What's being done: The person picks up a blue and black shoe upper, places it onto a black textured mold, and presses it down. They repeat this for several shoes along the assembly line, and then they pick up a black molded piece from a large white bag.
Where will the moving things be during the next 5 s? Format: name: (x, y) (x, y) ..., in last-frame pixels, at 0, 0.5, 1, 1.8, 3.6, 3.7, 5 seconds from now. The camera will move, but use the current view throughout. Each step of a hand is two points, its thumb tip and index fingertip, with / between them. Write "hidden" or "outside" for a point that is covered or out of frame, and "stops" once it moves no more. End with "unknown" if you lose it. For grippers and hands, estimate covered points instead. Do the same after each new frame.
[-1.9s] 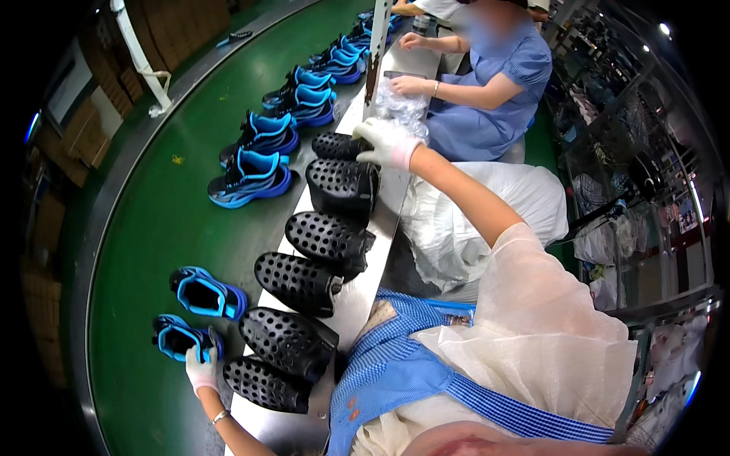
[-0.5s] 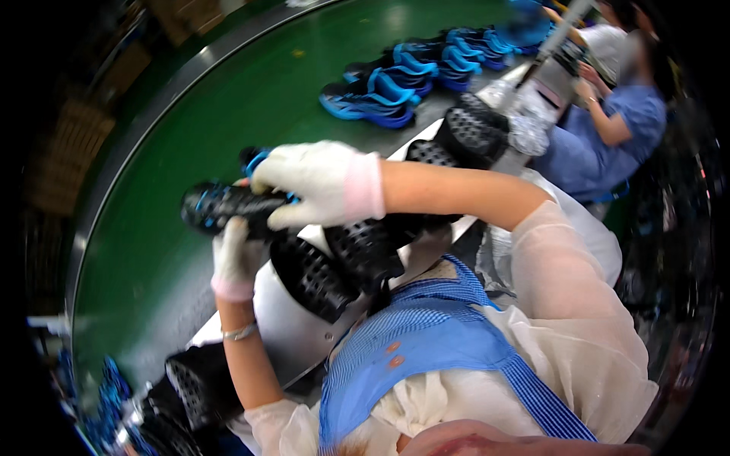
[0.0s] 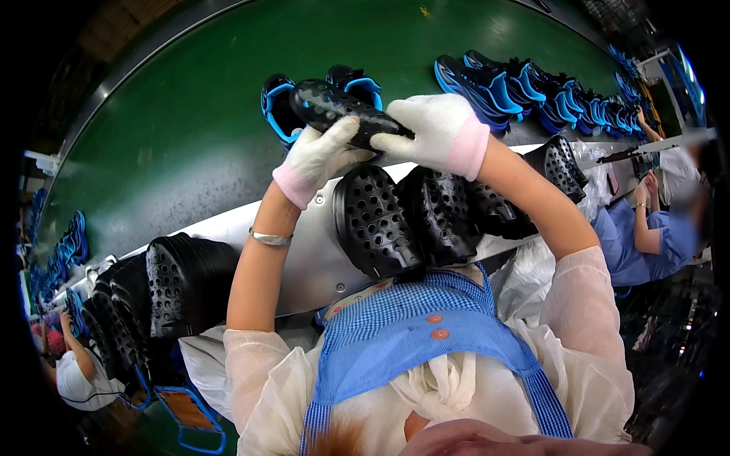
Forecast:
blue and black sneaker: (356, 89) (348, 96) (343, 98) (330, 97) (318, 110) (314, 110) (277, 107)
blue and black sneaker: (473, 91) (473, 91) (473, 91) (473, 91) (431, 93) (433, 94) (581, 152)
blue and black sneaker: (502, 80) (502, 80) (502, 80) (502, 80) (453, 76) (451, 77) (597, 151)
black perforated shoe insert: (342, 112) (380, 113) (347, 99) hidden hidden hidden hidden
left hand: (353, 117)/(366, 111) (369, 146)/(370, 126) (376, 141)/(366, 136) (371, 147)/(360, 137) (339, 145)/(324, 140) (336, 145)/(321, 140) (298, 138)/(281, 120)
right hand: (378, 142)/(408, 131) (396, 107)/(424, 102) (353, 103)/(373, 101) (337, 107)/(341, 107) (434, 106)/(429, 100) (441, 105)/(436, 99) (572, 199)/(575, 181)

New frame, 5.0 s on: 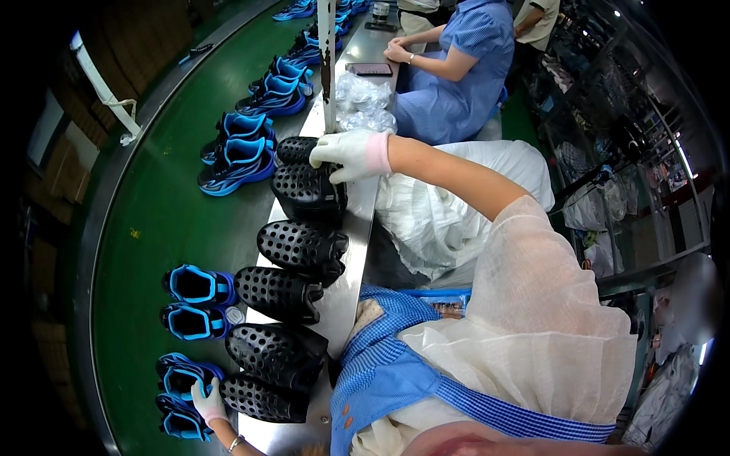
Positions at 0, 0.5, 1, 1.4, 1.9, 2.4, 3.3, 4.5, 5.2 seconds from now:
blue and black sneaker: (188, 376) (187, 380) (185, 384) (186, 388) (187, 393) (188, 396) hidden (185, 416) (185, 416)
blue and black sneaker: (197, 320) (197, 320) (197, 320) (197, 320) (197, 320) (197, 320) (197, 320) (197, 320) (199, 342)
black perforated shoe insert: (301, 150) (304, 151) (300, 152) (299, 152) (301, 154) (279, 178) (172, 385) hidden (185, 361)
left hand: (214, 380)/(198, 381) (212, 384)/(198, 383) (208, 389)/(196, 386) (212, 393)/(199, 391) (211, 396)/(196, 395) (210, 400)/(192, 395) (139, 389)/(142, 364) (215, 346)/(207, 338) (216, 365)/(209, 360)
right hand: (337, 179)/(319, 166) (334, 183)/(315, 168) (331, 185)/(312, 167) (334, 183)/(313, 167) (338, 181)/(318, 162) (321, 179)/(299, 154) (205, 389)/(202, 357) (188, 318)/(191, 302) (182, 354)/(184, 332)

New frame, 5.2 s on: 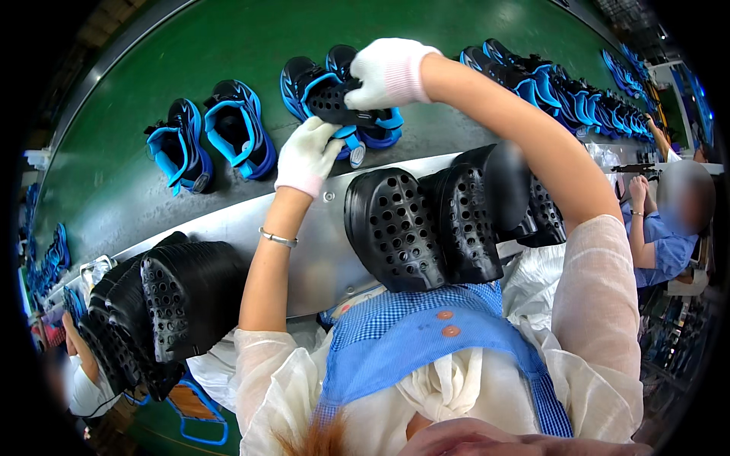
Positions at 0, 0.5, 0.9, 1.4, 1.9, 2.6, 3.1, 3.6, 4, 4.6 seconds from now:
blue and black sneaker: (314, 100) (313, 98) (314, 103) (306, 101) (294, 110) (309, 105) (300, 110) stops
blue and black sneaker: (365, 103) (365, 103) (365, 103) (365, 103) (365, 103) (365, 103) (365, 103) (365, 103) (365, 103) (349, 88)
black perforated shoe insert: hidden hidden hidden hidden (603, 173) (594, 169) (613, 174) (466, 143) (381, 137) (400, 103)
left hand: (341, 141)/(340, 129) (365, 144)/(354, 143) (366, 144)/(356, 140) (358, 142)/(343, 140) (317, 147)/(308, 122) (336, 140)/(335, 103) (346, 140)/(343, 106) (479, 164)/(452, 85) (383, 142)/(393, 126) (395, 130)/(385, 114)
right hand: (356, 97)/(379, 89) (338, 107)/(334, 101) (343, 112)/(335, 105) (366, 105)/(379, 101) (616, 186)/(618, 180) (596, 192)/(605, 180) (613, 199)/(623, 186) (537, 187)/(543, 142) (433, 158)/(442, 133) (416, 94)/(439, 83)

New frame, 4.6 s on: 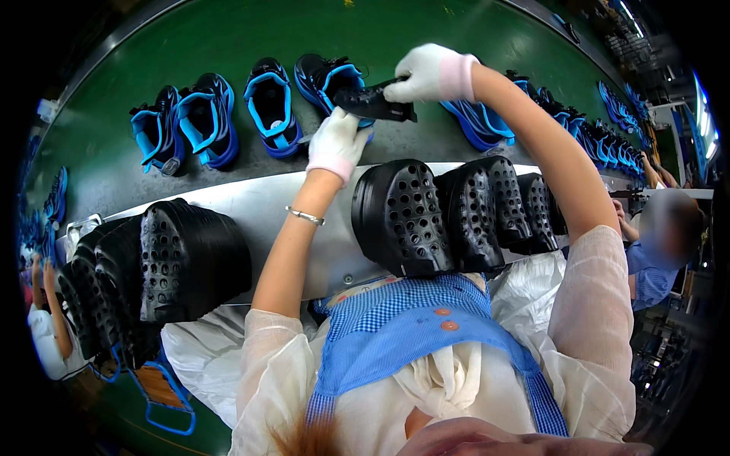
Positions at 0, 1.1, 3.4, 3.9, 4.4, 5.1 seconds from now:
blue and black sneaker: (331, 89) (325, 92) (312, 95) stops
blue and black sneaker: (477, 116) (477, 116) (477, 116) (477, 116) (477, 116) (415, 96)
black perforated shoe insert: hidden hidden (557, 146) (434, 90) (464, 118) hidden
left hand: (368, 131)/(362, 115) (373, 137)/(361, 136) (479, 111)/(497, 89) (425, 46)/(429, 48) (441, 140)/(433, 121) (445, 146)/(434, 141)
right hand: (388, 95)/(413, 87) (347, 103)/(340, 98) (566, 189)/(579, 160) (458, 132)/(470, 114) (479, 123)/(492, 120) (436, 103)/(432, 101)

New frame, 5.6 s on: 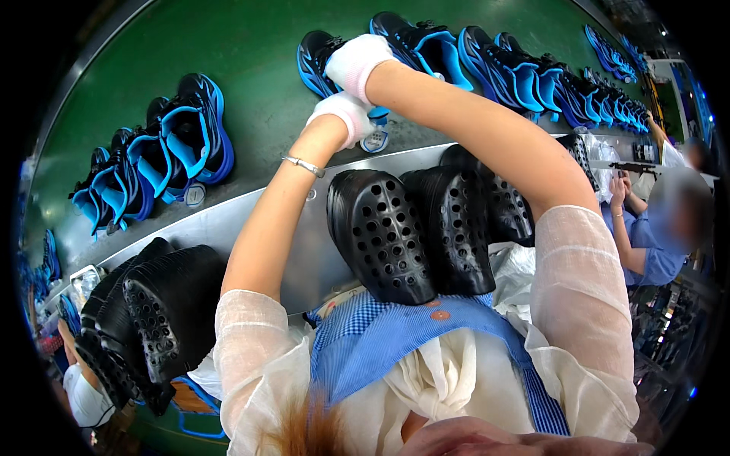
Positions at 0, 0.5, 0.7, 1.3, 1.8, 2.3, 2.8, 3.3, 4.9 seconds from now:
blue and black sneaker: (331, 73) (334, 78) (313, 74) (292, 76) stops
blue and black sneaker: (421, 51) (421, 51) (421, 51) (421, 51) (389, 63) (400, 73) (383, 47) (383, 47) (362, 60)
black perforated shoe insert: hidden hidden (588, 170) (576, 161) (575, 163) (609, 151) (384, 79) (375, 89) hidden
left hand: (378, 130)/(365, 116) (344, 116)/(332, 109) (310, 112)/(307, 87) (412, 99)/(425, 64) (381, 102)/(378, 86) (382, 100)/(387, 60) (400, 78)/(411, 56) (385, 85)/(387, 86) (404, 114)/(386, 111)
right hand: (360, 83)/(354, 75) (528, 108)/(528, 105) (599, 161)/(598, 156) (575, 184)/(589, 172) (575, 189)/(587, 179) (604, 183)/(621, 174) (443, 137)/(449, 81) (402, 113)/(418, 93) (380, 74)/(379, 66)

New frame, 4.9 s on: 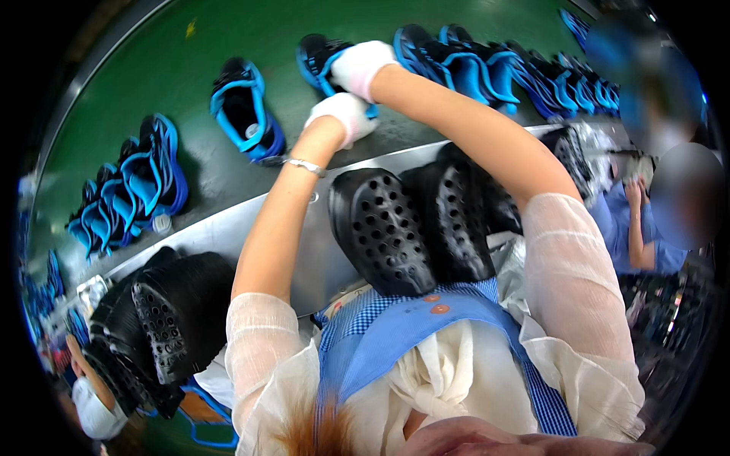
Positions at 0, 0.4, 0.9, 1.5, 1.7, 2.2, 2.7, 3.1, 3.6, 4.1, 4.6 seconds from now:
blue and black sneaker: (331, 71) (286, 92) (279, 92) (256, 89) stops
blue and black sneaker: (439, 64) (439, 64) (439, 64) (437, 71) (419, 74) (380, 79) (389, 83) (432, 131) (432, 131) (371, 83) (365, 71)
black perforated shoe insert: hidden hidden (569, 167) (580, 160) (583, 163) (576, 161) (577, 166) (541, 109) (339, 106) (401, 98) hidden
left hand: (376, 121)/(359, 120) (316, 124)/(297, 127) (308, 128)/(287, 134) (456, 113)/(451, 93) (422, 105)/(412, 96) (367, 112)/(373, 93) (364, 115)/(375, 88) (478, 55)/(461, 35) (291, 29)/(320, 54) (382, 123)/(379, 111) (407, 124)/(388, 119)
right hand: (347, 83)/(345, 75) (525, 103)/(529, 102) (580, 196)/(589, 177) (588, 197)/(597, 183) (589, 194)/(598, 183) (576, 189)/(585, 170) (583, 188)/(592, 173) (580, 150)/(577, 105) (364, 135)/(393, 113) (412, 97)/(437, 90) (384, 81)/(380, 75)

